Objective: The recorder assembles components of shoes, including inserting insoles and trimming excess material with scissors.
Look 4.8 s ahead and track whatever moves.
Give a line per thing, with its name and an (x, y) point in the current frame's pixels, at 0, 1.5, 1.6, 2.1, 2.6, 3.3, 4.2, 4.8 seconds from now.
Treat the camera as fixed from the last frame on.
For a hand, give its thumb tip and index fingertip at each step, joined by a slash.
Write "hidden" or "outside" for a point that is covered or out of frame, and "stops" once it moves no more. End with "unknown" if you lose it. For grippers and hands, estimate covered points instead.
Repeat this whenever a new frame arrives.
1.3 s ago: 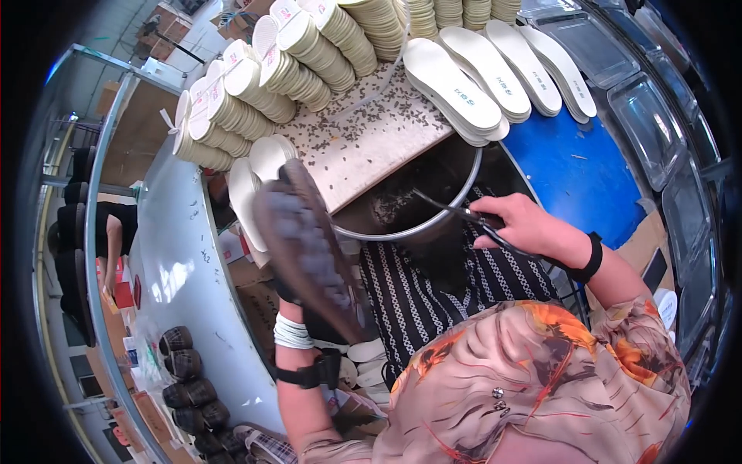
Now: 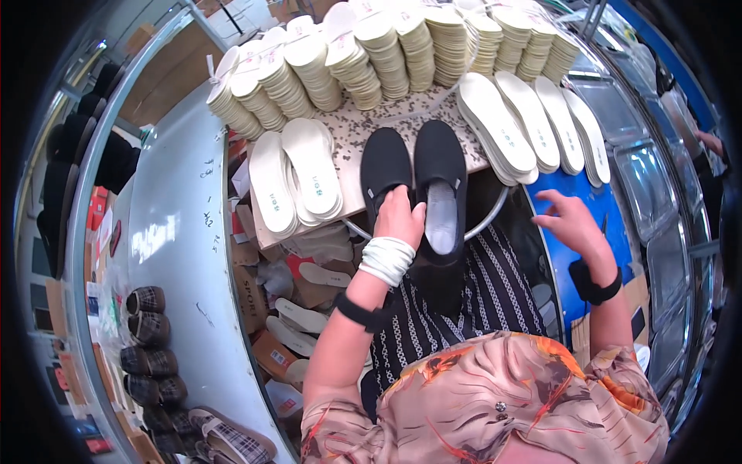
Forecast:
black slip-on shoe: (386, 172) (385, 174) (385, 174) (385, 174) (385, 174) (391, 177) (394, 178) (326, 205)
black slip-on shoe: (441, 186) (441, 186) (441, 186) (441, 186) (441, 186) (444, 177) (446, 176) (377, 209)
white insole with green logo: hidden (417, 204) (417, 207) (428, 179) (357, 256) hidden (397, 196) hidden
white insole with green logo: hidden (457, 216) (454, 214) (447, 196) (489, 235) (440, 236) hidden hidden
left hand: (414, 201)/(401, 194) (413, 286)/(412, 259) (426, 273)/(414, 238) (418, 226)/(395, 191) (388, 243)/(386, 256) (395, 205)/(391, 210) (385, 215)/(382, 199) (345, 223)/(342, 227)
right hand: (540, 219)/(542, 199) (503, 272)/(491, 256) (477, 272)/(472, 235) (466, 223)/(473, 206) (480, 230)/(476, 240) (431, 211)/(434, 212) (440, 225)/(438, 220) (508, 230)/(505, 219)

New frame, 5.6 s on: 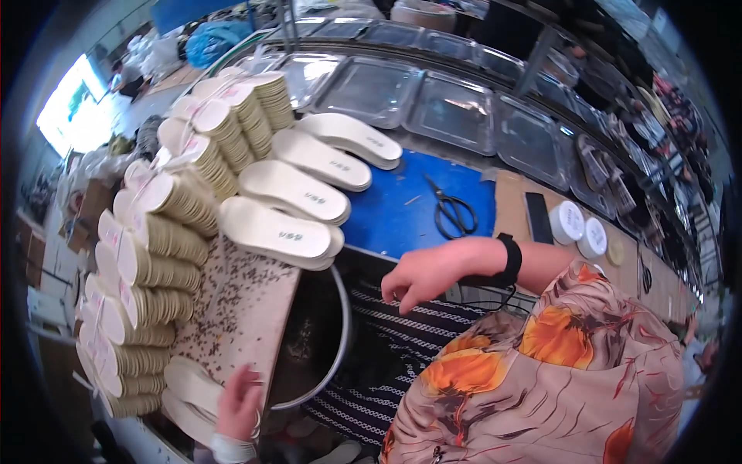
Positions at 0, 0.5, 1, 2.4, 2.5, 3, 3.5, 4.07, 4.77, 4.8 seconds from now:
black scissors: (449, 209) (449, 209) (449, 209) (449, 209) (449, 209) (460, 202) (440, 217) (351, 342) (372, 362) (371, 364)
plaid slip-on shoe: (592, 162) (592, 162) (592, 162) (279, 386) (279, 382) (258, 367) (323, 415) (345, 439) (284, 451) (284, 453)
plaid slip-on shoe: (618, 186) (624, 187) (609, 182) (295, 346) (295, 346) (295, 346) (269, 394) (293, 414) (291, 404) (288, 405)
left hand: (254, 388)/(243, 365) (339, 347)/(327, 340) (319, 346)/(310, 349) (289, 399)/(271, 398) (281, 384)/(276, 386) (282, 351)/(287, 359) (310, 422)/(302, 413) (327, 445)/(315, 434) (304, 439)/(300, 424) (308, 440)/(305, 424)
right hand: (408, 309)/(399, 298) (608, 182)/(614, 175) (623, 193)/(622, 190) (378, 297)/(363, 279) (422, 231)/(419, 210) (459, 207)/(461, 188) (429, 219)/(409, 216) (373, 356)/(341, 335) (392, 370)/(362, 349) (393, 373)/(362, 352)

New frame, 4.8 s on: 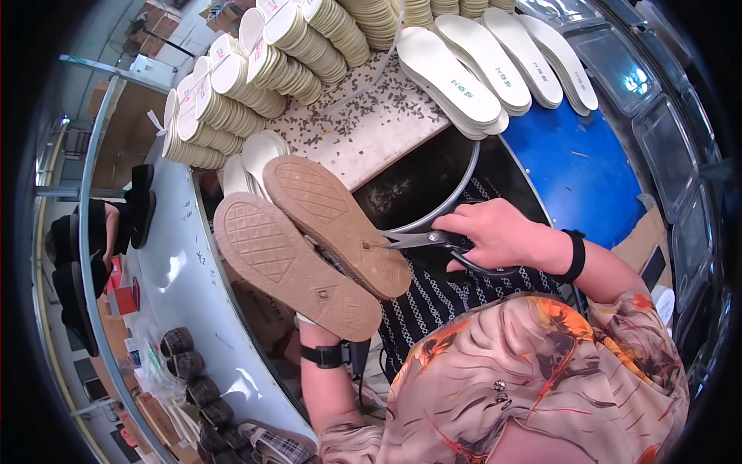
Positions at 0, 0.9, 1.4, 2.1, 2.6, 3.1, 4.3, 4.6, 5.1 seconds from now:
black scissors: (443, 241) (418, 256) (570, 181) (596, 187) stops
plaid slip-on shoe: (293, 267) (319, 243) (342, 179) (355, 189) (355, 189) (355, 189) (355, 189) (355, 189) (348, 185)
plaid slip-on shoe: (336, 226) (340, 205) (398, 179) (405, 167) (405, 167) (405, 167) (405, 167) (405, 167) (394, 171)
plain white insole: hidden hidden hidden hidden outside outside (261, 230) (354, 271) (358, 194)
plain white insole: hidden hidden hidden hidden outside outside (517, 99) (467, 172) (400, 188)
left hand: (324, 270)/(333, 255) (323, 249)/(345, 227) (387, 197)/(360, 180) (399, 233)/(394, 189) outside outside (194, 284)/(200, 275) (342, 296)/(336, 292) (389, 236)/(386, 215)
right hand: (454, 264)/(444, 224) (436, 277)/(426, 239) (557, 178)/(560, 175) (564, 127)/(557, 105) outside outside (609, 78)/(590, 49) (527, 158)/(511, 124) (426, 224)/(426, 216)

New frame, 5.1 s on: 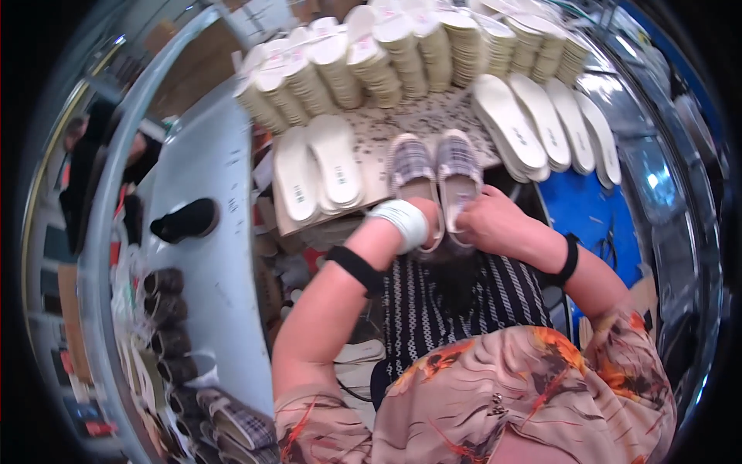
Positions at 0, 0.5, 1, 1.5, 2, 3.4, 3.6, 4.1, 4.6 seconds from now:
plaid slip-on shoe: (414, 183) (422, 182) (193, 386) hidden hidden hidden hidden hidden hidden
plaid slip-on shoe: (459, 183) (467, 181) (204, 359) hidden hidden hidden hidden hidden hidden
black shoe with brown and grey sole: (185, 220) (185, 220) (185, 220) (185, 220) (184, 233) (458, 204) (456, 205) stops
white round jar lid: (644, 366) (644, 366) (644, 366) (644, 366) (644, 366) (644, 366) (644, 366) (662, 356) (632, 329)
left hand: (433, 239)/(433, 222) (456, 195)/(443, 194) (179, 370)/(175, 363) (174, 289)/(164, 274) (298, 176)/(289, 149) (437, 193)/(452, 198) (434, 193)/(451, 198) (427, 194)/(442, 197) unknown
right hand: (472, 236)/(472, 230) (485, 238)/(483, 232) (470, 247)/(461, 235) (417, 292)/(415, 279) (470, 264)/(470, 250) (621, 400)/(645, 399) (631, 384)/(659, 379) (646, 359)/(672, 353) (638, 358)/(657, 346)

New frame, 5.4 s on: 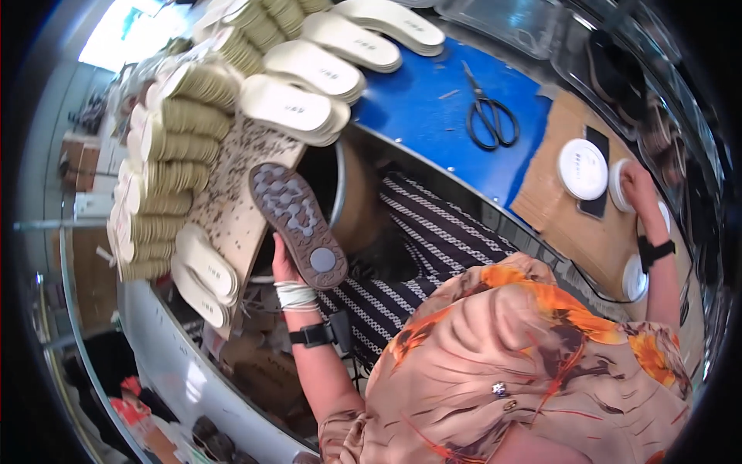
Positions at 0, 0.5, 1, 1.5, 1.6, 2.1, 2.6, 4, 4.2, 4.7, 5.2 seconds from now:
black shoe with brown and grey sole: (298, 224) (291, 234) (280, 224) (303, 225) (299, 219) (295, 218) (288, 229) (292, 234) (288, 232) (284, 243) (294, 231)
small yellowish sponge: (626, 182) (245, 242) (257, 277) (264, 294) (258, 301) (265, 297) (285, 244) hidden (234, 180) (283, 272) (253, 219)
left hand: (273, 234)/(295, 217) (267, 240)/(285, 219) (262, 244)/(281, 223) (277, 229)/(293, 216) (277, 230)/(294, 217) (272, 230)/(292, 217) (267, 235)/(285, 215) (271, 243)/(286, 220) (269, 241)/(284, 218) (264, 249)/(282, 225) (268, 239)/(291, 222)
right hand: (625, 180)/(625, 175) (415, 187)/(395, 183) (306, 285)/(303, 281) (334, 276)/(323, 276) (324, 284)/(314, 284) (332, 280)/(323, 279) (312, 235)/(305, 230) (278, 210)/(274, 207) (240, 173)/(238, 175) (318, 267)/(312, 270) (291, 202)/(288, 201)

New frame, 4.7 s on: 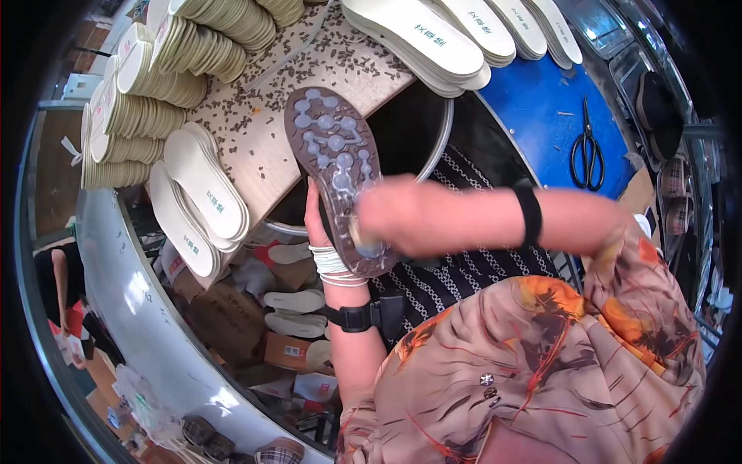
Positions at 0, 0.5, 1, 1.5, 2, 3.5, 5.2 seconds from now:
black shoe with brown and grey sole: (340, 180) (355, 170) (339, 224) (97, 277) hidden hidden hidden
white round jar lid: (640, 234) (640, 234) (640, 234) (640, 234) (640, 234) (651, 254) hidden
small yellowish sponge: (363, 235) (353, 130) (403, 327) (443, 165) (473, 194) hidden hidden
black slip-on shoe: hidden hidden hidden hidden (643, 62) (643, 62) (229, 248)
black slip-on shoe: hidden hidden hidden hidden (657, 90) (657, 90) (319, 149)
left hand: (310, 180)/(346, 156) (321, 168)/(356, 156) (315, 209)/(336, 209) (76, 269)/(86, 281) (126, 221)/(125, 206) (370, 145)/(368, 143) (327, 199)/(280, 188)
right hand: (384, 229)/(378, 232) (370, 132)/(367, 128) (434, 315)/(415, 332) (454, 166)/(446, 156) (480, 201)/(472, 181) (639, 255)/(667, 247) (375, 252)/(371, 240)

